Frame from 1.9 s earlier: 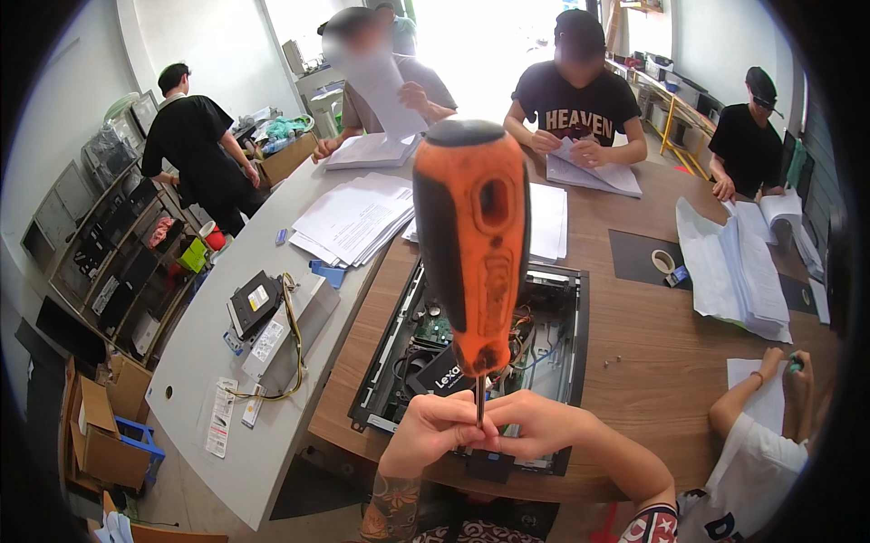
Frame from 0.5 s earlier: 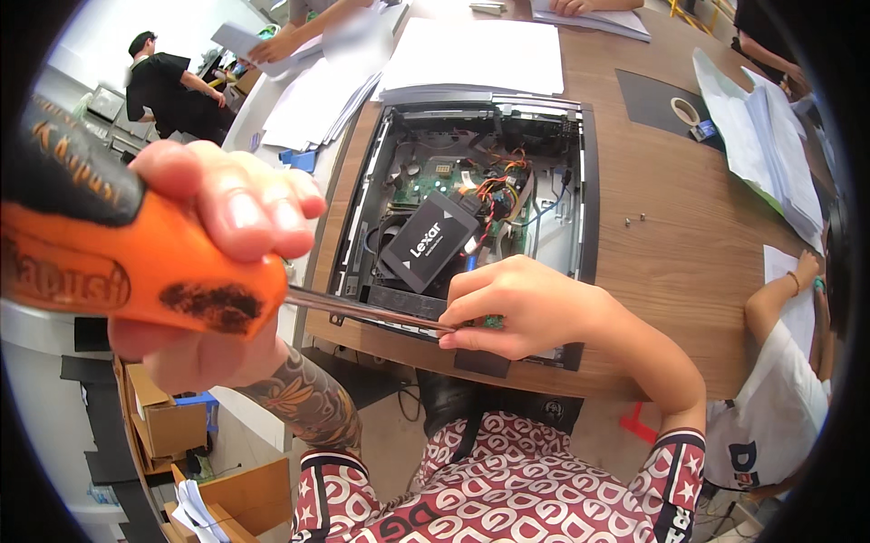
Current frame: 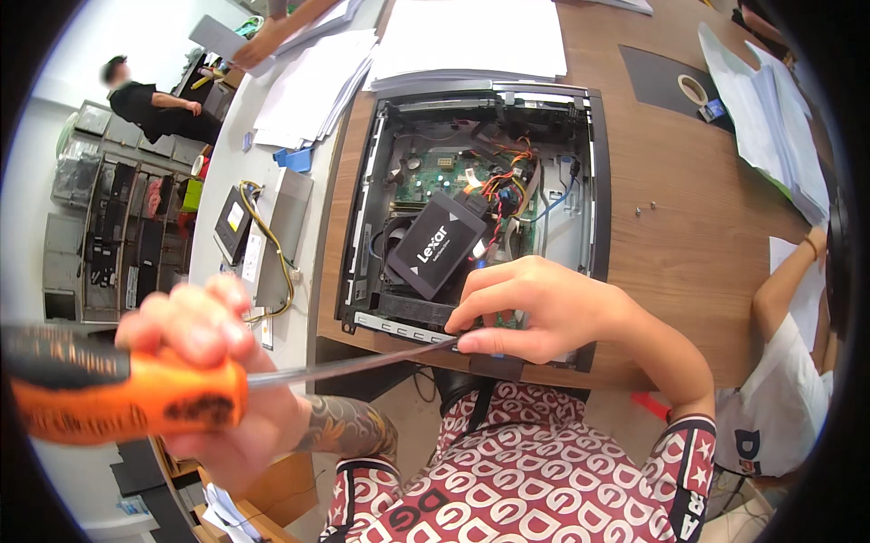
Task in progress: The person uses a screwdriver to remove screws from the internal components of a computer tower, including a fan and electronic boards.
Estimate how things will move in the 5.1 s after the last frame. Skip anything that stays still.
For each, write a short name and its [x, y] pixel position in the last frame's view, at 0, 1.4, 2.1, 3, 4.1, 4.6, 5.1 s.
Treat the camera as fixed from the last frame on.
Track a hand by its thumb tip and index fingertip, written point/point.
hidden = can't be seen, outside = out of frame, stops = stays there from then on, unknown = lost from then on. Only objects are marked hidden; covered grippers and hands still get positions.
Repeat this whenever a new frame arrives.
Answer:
orange and black long screwdriver: [204, 390] [223, 419] [286, 243] [149, 331] [97, 416] [82, 399] [18, 213]
left hand: [191, 477]/[138, 321] [189, 510]/[160, 353] [293, 359]/[328, 197] unknown
right hand: [472, 346]/[459, 331] [461, 326]/[470, 314] [479, 350]/[458, 320] unknown

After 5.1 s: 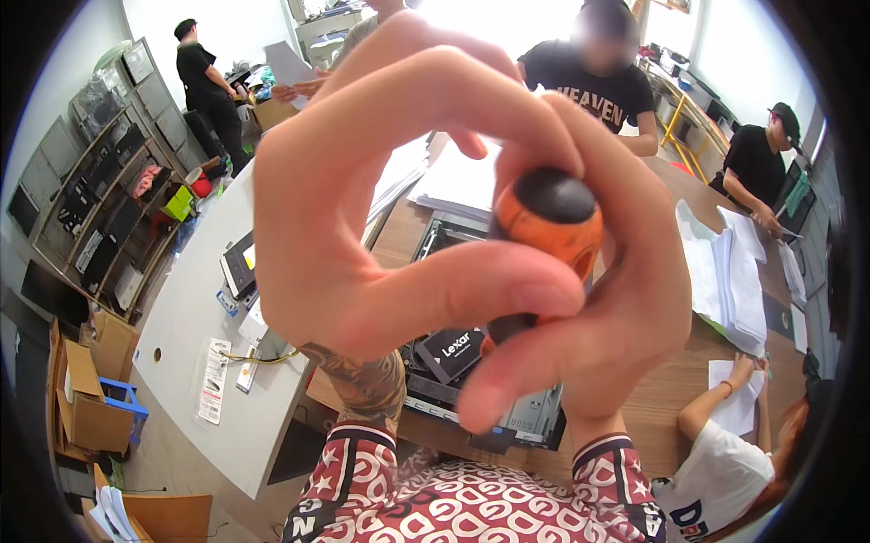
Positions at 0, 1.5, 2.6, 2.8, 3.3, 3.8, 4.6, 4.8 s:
orange and black long screwdriver: [544, 238] [565, 265] [551, 269] [574, 293] [520, 271] [509, 256] [535, 287] [527, 298]
left hand: [517, 284]/[541, 130] [490, 378]/[561, 139] [506, 292]/[547, 121] [511, 308]/[564, 146] [489, 307]/[540, 154] [422, 304]/[512, 223] [432, 286]/[469, 168] [443, 305]/[470, 179]
right hand: [444, 408]/[502, 136] [484, 354]/[495, 150] [524, 390]/[531, 155] [588, 353]/[540, 169] [499, 392]/[534, 169] [512, 353]/[532, 158] [535, 373]/[487, 187] [511, 401]/[499, 209]

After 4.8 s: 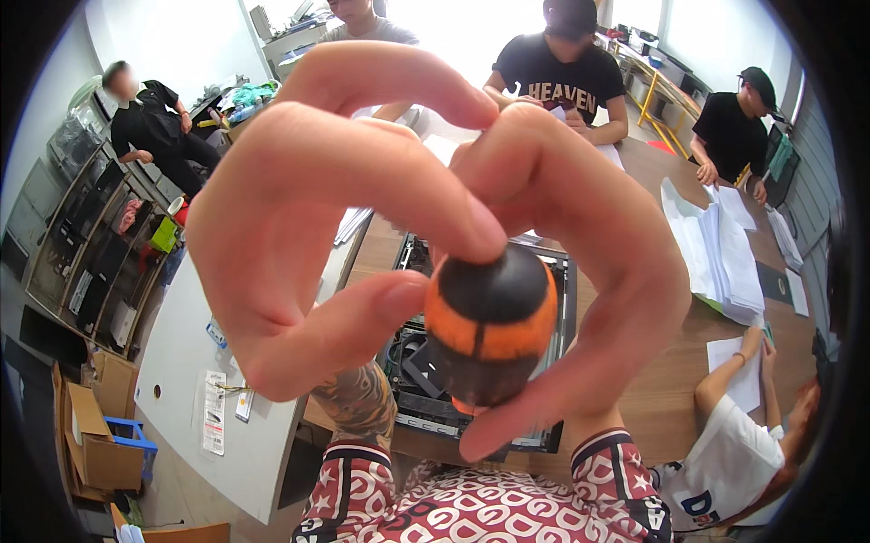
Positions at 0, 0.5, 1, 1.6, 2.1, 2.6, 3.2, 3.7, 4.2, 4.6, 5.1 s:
orange and black long screwdriver: [487, 339] [524, 308] [667, 295] [537, 288] [510, 291] [408, 338] [407, 335] [393, 335] [370, 359] [392, 306] [391, 312]
left hand: [395, 354]/[391, 233] [387, 333]/[469, 146] [541, 370]/[600, 124] [493, 400]/[517, 385] [492, 410]/[482, 382] [466, 401]/[466, 398] [476, 416]/[474, 389] [478, 413]/[472, 396] [471, 417]/[469, 399] [468, 405]/[475, 392] [475, 415]/[476, 392]
right hand: [490, 429]/[448, 244] [497, 398]/[489, 201] [639, 337]/[580, 268] [584, 212]/[496, 219] [454, 388]/[451, 377] [473, 401]/[461, 378] [471, 397]/[461, 388] [453, 413]/[458, 384] [454, 417]/[448, 393] [465, 397]/[450, 370] [464, 395]/[453, 386]

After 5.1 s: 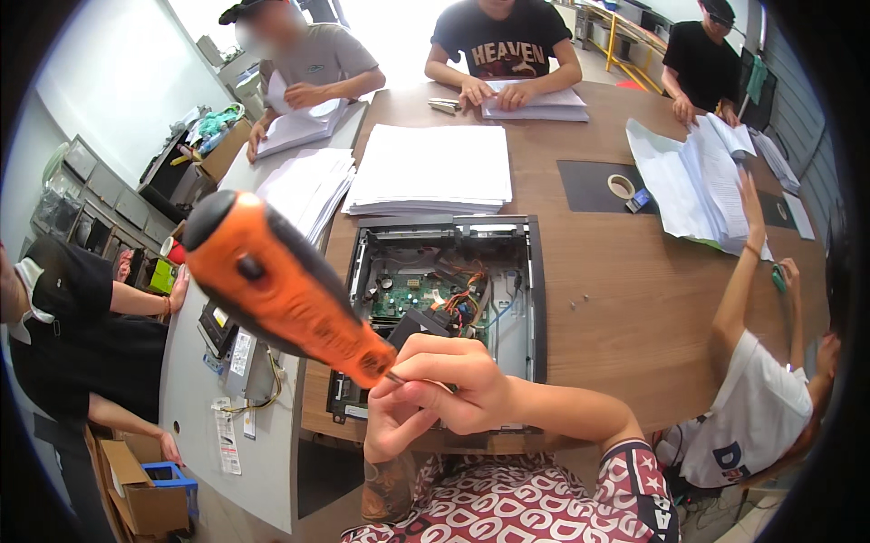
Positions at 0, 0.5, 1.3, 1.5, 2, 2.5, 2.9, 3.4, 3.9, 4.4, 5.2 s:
orange and black long screwdriver: [319, 320] [451, 280] [674, 216] [725, 212] [746, 210] [760, 237] [754, 236] [730, 282] [646, 168] [545, 148] [612, 139]
small silver screw: hidden hidden hidden hidden [493, 370] hidden hidden hidden [571, 337] stops
left hand: [432, 408]/[431, 383] [455, 408]/[450, 362] [437, 384]/[449, 363] [477, 391]/[474, 351] [487, 384]/[489, 370] [561, 339]/[564, 328] [572, 342]/[570, 336] [557, 355]/[565, 336] [447, 249]/[449, 245] [448, 262]/[448, 261] [453, 265]/[455, 256]
right hand: [398, 393]/[384, 386] [412, 382]/[410, 383] [655, 235]/[598, 273] [732, 214]/[694, 236] [745, 214]/[716, 246] [779, 220]/[749, 233] [776, 221]/[746, 241] [801, 243]/[776, 266] [664, 124]/[627, 159] [524, 165]/[515, 200] [587, 146]/[553, 184]

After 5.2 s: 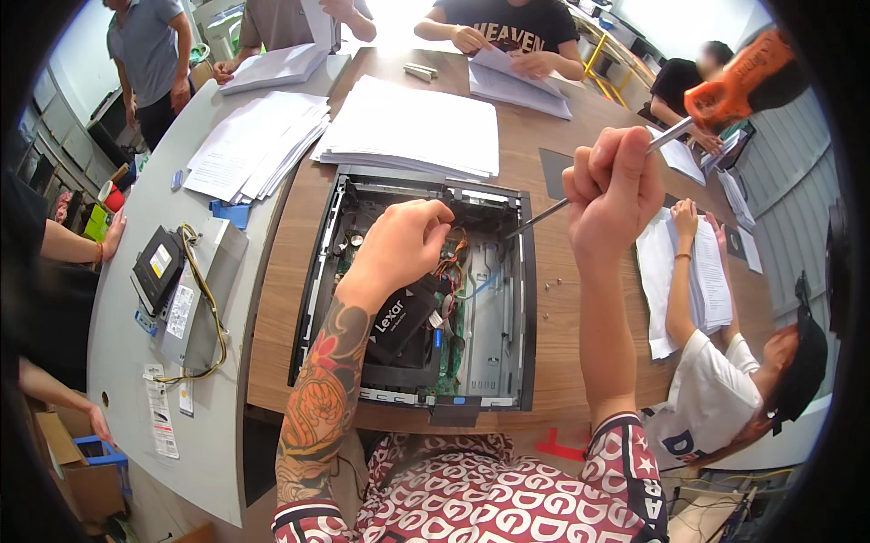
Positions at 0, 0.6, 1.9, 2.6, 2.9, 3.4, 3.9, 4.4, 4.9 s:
orange and black long screwdriver: [666, 137] [593, 141] [676, 123] [702, 157] [706, 199] [691, 215] [691, 215] [650, 268] [555, 393]
left hand: [444, 228]/[445, 219] [444, 233]/[446, 226] [477, 270]/[485, 241] [470, 281]/[473, 269] [464, 277]/[467, 271] [466, 272]/[467, 264] [467, 272]/[469, 263] [450, 265]/[454, 256] [455, 247]/[466, 231]
right hand: [646, 136]/[600, 160] [569, 153]/[545, 187] [652, 123]/[608, 162] [695, 156]/[641, 181] [704, 192]/[656, 210] [708, 206]/[668, 221] [705, 205]/[669, 218] [662, 255]/[631, 260] [554, 401]/[549, 390]

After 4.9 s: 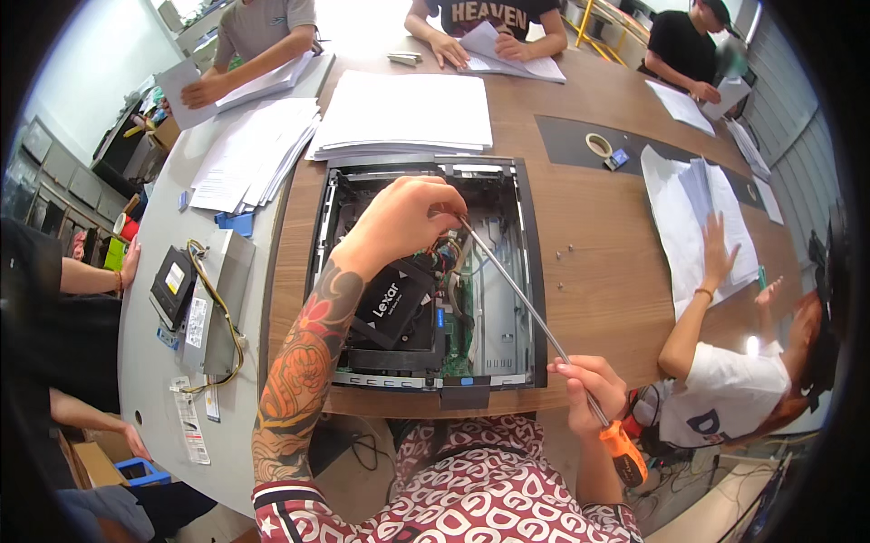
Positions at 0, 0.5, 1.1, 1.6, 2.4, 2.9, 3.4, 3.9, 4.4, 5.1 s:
orange and black long screwdriver: [571, 367] [611, 305] [600, 300] [592, 306] [590, 302] [594, 297] [546, 327] [539, 320] [536, 318] [485, 334]
left hand: [451, 224]/[460, 206] [436, 187]/[432, 179] [436, 177]/[433, 169] [433, 180]/[437, 174] [404, 179]/[411, 174] [379, 166]/[394, 159] [418, 182]/[428, 178] [421, 183]/[438, 177] stops
right hand: [570, 375]/[565, 364] [624, 326]/[609, 316] [625, 333]/[606, 325] [618, 331]/[599, 326] [615, 327]/[600, 322] [623, 332]/[611, 322] [546, 339]/[549, 333] [535, 327]/[537, 324] [530, 330]/[533, 323] [500, 354]/[490, 338]

